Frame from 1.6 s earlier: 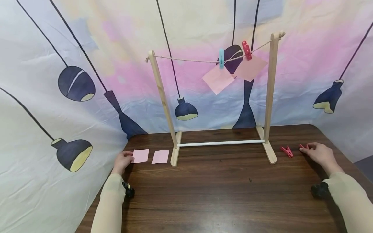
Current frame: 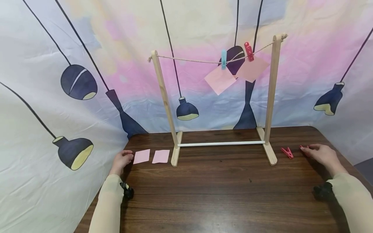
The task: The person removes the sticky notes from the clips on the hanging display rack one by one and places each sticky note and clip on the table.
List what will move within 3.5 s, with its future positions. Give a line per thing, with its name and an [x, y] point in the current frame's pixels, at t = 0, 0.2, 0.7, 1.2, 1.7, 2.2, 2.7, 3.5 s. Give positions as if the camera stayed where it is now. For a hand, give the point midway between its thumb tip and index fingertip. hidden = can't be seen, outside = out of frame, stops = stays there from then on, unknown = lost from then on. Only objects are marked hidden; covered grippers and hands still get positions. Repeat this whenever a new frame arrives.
left hand: [127, 154] [126, 152] [134, 145] [145, 140] [158, 135] [168, 127] [179, 118] [193, 103]
right hand: [305, 147] [307, 146] [307, 137] [301, 128] [290, 118] [286, 104] [288, 86] [278, 58]

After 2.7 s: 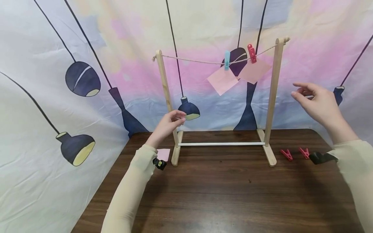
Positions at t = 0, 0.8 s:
left hand: [181, 117] [195, 103]
right hand: [289, 88] [281, 61]

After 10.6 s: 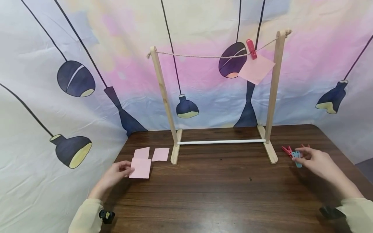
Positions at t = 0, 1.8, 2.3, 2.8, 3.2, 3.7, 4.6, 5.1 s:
pink sticky note: [140, 168] [131, 176] [126, 178] stops
light blue clothespin: [297, 159] [297, 176] stops
left hand: [129, 169] [116, 175] [118, 171] [126, 161] [138, 153] [154, 144] [178, 126] [187, 113]
right hand: [292, 154] [291, 172] [296, 170] [299, 158] [297, 151] [296, 141] [294, 112] [297, 90]

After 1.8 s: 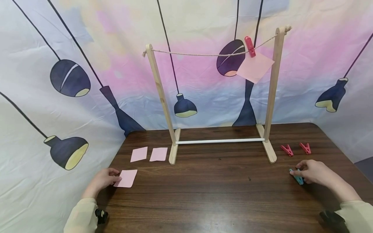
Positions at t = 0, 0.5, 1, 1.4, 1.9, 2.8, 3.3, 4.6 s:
left hand: [114, 176] [115, 172] [124, 162] [135, 153] [152, 144] [175, 126] [185, 112] [218, 87]
right hand: [290, 171] [295, 169] [298, 158] [296, 150] [295, 140] [294, 111] [296, 89] [258, 34]

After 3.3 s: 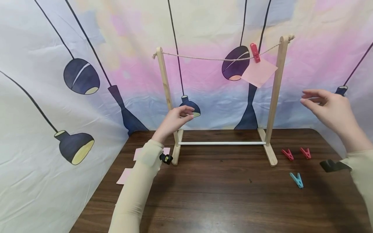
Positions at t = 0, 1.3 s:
left hand: [190, 113] [223, 90]
right hand: [298, 94] [264, 41]

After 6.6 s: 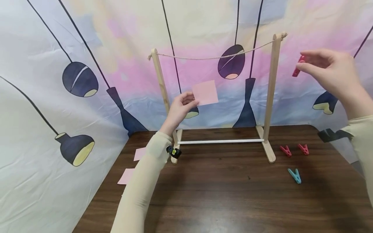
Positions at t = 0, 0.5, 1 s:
pink sticky note: [205, 93] [180, 105] [162, 126]
red clothespin: [299, 66] [316, 91] [323, 119]
left hand: [193, 98] [168, 110] [150, 131]
right hand: [297, 58] [313, 83] [321, 111]

